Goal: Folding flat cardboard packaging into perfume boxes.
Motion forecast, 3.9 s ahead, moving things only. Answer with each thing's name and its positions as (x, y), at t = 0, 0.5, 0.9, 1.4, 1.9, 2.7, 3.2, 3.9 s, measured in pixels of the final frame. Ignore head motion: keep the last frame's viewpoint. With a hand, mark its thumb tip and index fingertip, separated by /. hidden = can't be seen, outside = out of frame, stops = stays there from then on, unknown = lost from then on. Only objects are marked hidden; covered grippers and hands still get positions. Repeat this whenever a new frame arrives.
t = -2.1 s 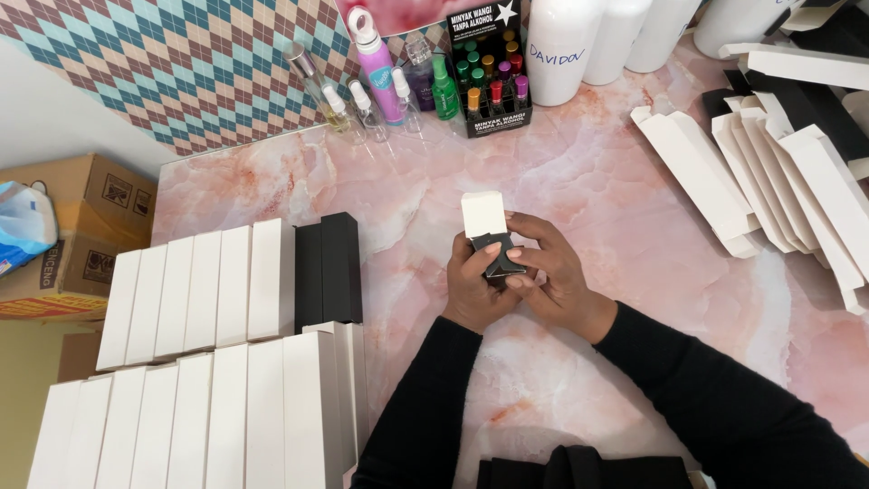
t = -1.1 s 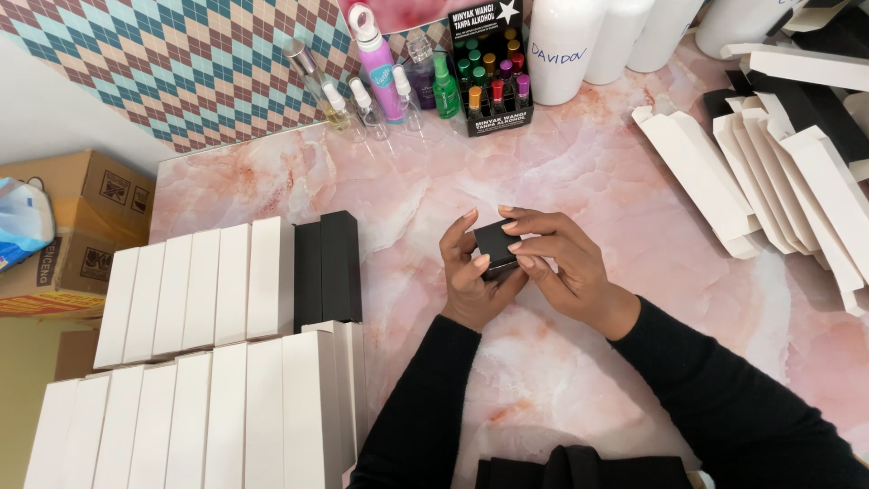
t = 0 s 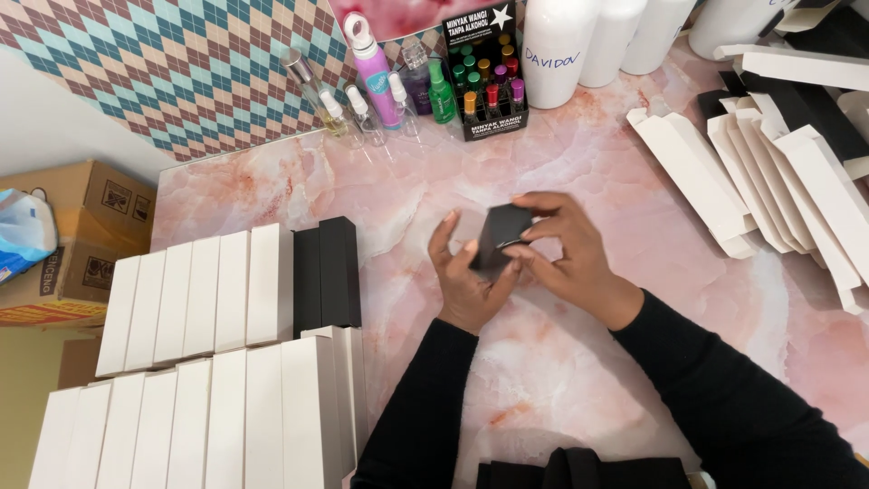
black perfume box: (500, 239) (450, 226) (498, 242) (517, 266) (513, 266) (509, 263) (505, 268) (526, 273)
left hand: (518, 259)/(478, 247) (444, 233)/(403, 210) (511, 263)/(484, 216) (534, 291)/(505, 239) (531, 288)/(489, 257) (520, 282)/(499, 265) (473, 238)/(470, 209) (511, 246)/(494, 206)
right hand: (509, 247)/(527, 235) (493, 278)/(502, 219) (511, 249)/(515, 194) (531, 238)/(510, 200) (524, 271)/(517, 253) (517, 269)/(510, 259) (511, 234)/(515, 184) (516, 273)/(508, 204)

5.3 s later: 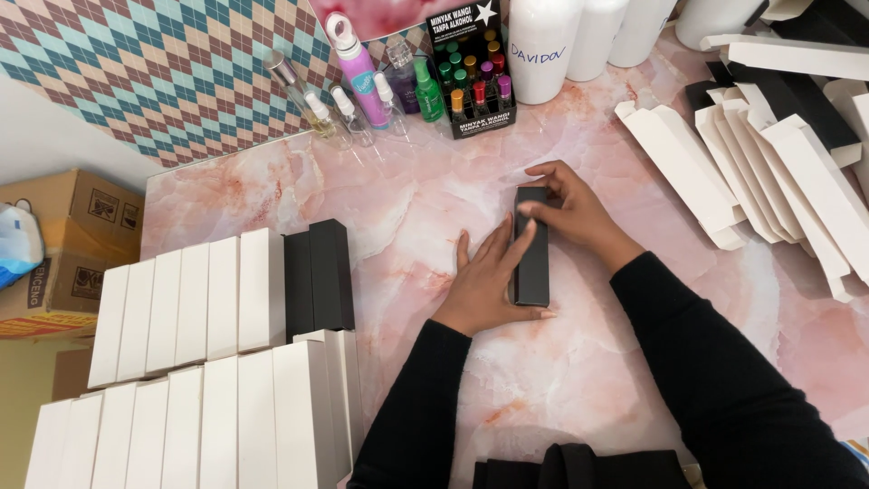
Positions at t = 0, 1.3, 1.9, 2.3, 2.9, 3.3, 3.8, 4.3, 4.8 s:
black perfume box: (531, 247) (537, 236) (534, 237) (518, 220) (488, 238) (463, 284) (393, 237) (313, 219) (297, 246)
left hand: (550, 320)/(529, 222) (543, 304)/(522, 224) (547, 311)/(530, 223) (536, 286)/(527, 227) (501, 307)/(500, 272) (488, 369)/(484, 335) (406, 353)/(360, 287) (308, 277)/(288, 230) (281, 295)/(282, 300)
right hand: (523, 212)/(526, 171) (561, 170)/(555, 157) (542, 181)/(530, 171) (526, 207)/(528, 174) (502, 290)/(495, 261) (483, 366)/(477, 318) (407, 363)/(394, 292) (294, 249)/(284, 246) (283, 273)/(283, 276)

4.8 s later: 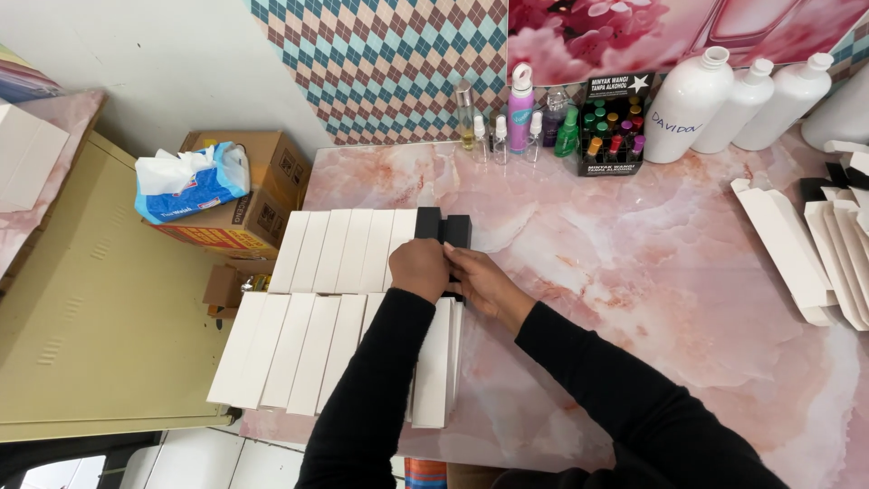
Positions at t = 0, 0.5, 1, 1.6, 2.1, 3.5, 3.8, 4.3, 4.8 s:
black perfume box: (428, 231) (438, 227) (427, 250) stops
flat black cardboard carton: (855, 177) (855, 177) (855, 177) (855, 177) (855, 177) outside outside outside outside
flat white cardboard carton: (853, 155) (853, 155) (853, 155) (853, 155) (853, 155) (853, 155) outside outside (857, 145)
left hand: (433, 263)/(432, 267) (448, 261)/(453, 210) (655, 345)/(655, 296) (670, 363)/(679, 324) (828, 322)/(854, 280) outside outside outside outside
right hand: (446, 246)/(436, 249) (463, 246)/(450, 244) (643, 322)/(635, 329) (664, 346)/(665, 343) (815, 296)/(812, 294) outside outside outside outside

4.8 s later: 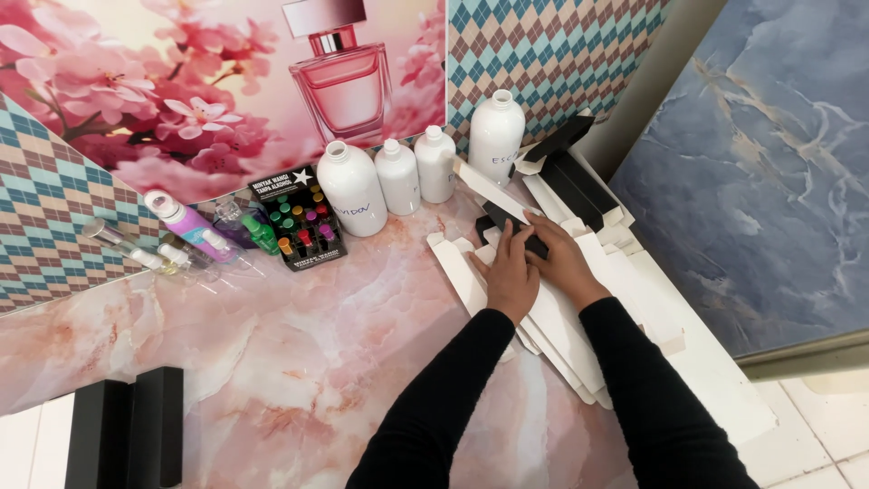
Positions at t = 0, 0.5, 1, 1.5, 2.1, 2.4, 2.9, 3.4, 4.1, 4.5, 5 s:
flat black cardboard carton: (513, 227) (512, 225) (434, 297) (325, 435) (336, 431) (337, 430) (331, 433) (331, 433) (331, 437) stops
flat white cardboard carton: (492, 192) (487, 177) (492, 217) stops
left hand: (529, 267)/(533, 230) (519, 258)/(508, 215) (441, 310)/(384, 285) (329, 421)/(301, 389) (327, 434)/(316, 396) (327, 429)/(317, 393) (328, 429)/(318, 394) (316, 426)/(314, 393) (299, 420)/(295, 389) (298, 417)/(296, 388) (294, 426)/(289, 397)
right hand: (524, 255)/(522, 228) (524, 255)/(511, 232) (447, 332)/(439, 298) (341, 459)/(333, 420) (338, 365)/(343, 361) (344, 370)/(349, 369) (354, 441)/(359, 439) (358, 482)/(368, 477) (316, 392)/(325, 390) (315, 467)/(331, 468) (339, 459)/(345, 420)

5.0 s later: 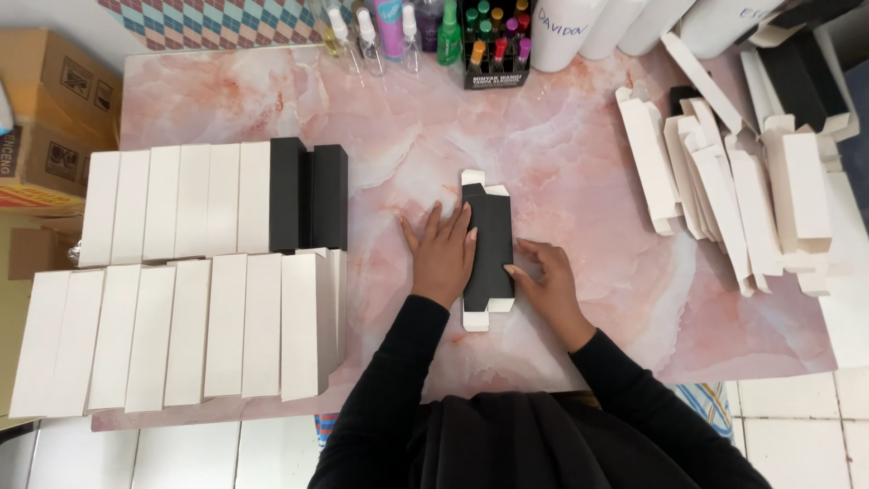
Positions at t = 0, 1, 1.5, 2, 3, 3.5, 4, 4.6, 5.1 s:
left hand: (475, 231)/(469, 205) (480, 241)/(480, 209) (494, 250)/(472, 203) (476, 231)/(471, 200) (486, 238)/(484, 209) stops
right hand: (503, 271)/(517, 240) (488, 245)/(483, 237) (478, 191)/(497, 183) (477, 200)/(497, 204) (506, 242)/(525, 241) (499, 192)/(519, 196) (504, 249)/(523, 251) (508, 302)/(525, 297) (488, 242)/(497, 209)

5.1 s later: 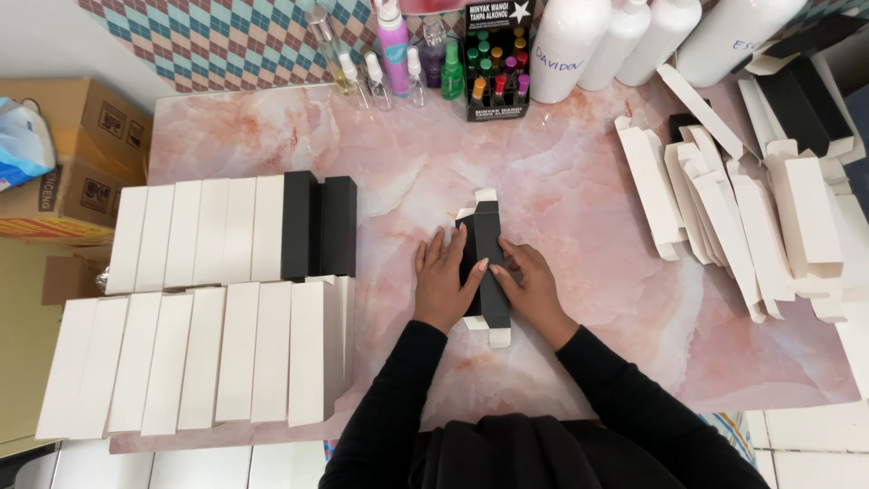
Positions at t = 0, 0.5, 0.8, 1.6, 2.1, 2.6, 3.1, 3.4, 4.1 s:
left hand: (485, 263)/(462, 224) (479, 259)/(454, 219) (469, 258)/(449, 219) (470, 256)/(466, 227) (469, 254)/(460, 223) (472, 253)/(460, 224) (484, 264)/(479, 233) stops
right hand: (492, 269)/(499, 237) (480, 257)/(489, 219) (470, 251)/(471, 216) (472, 237)/(477, 233) (470, 225)/(476, 227) (484, 303)/(496, 307) (492, 292)/(500, 290) (493, 232)/(499, 230) (501, 247)/(511, 250)

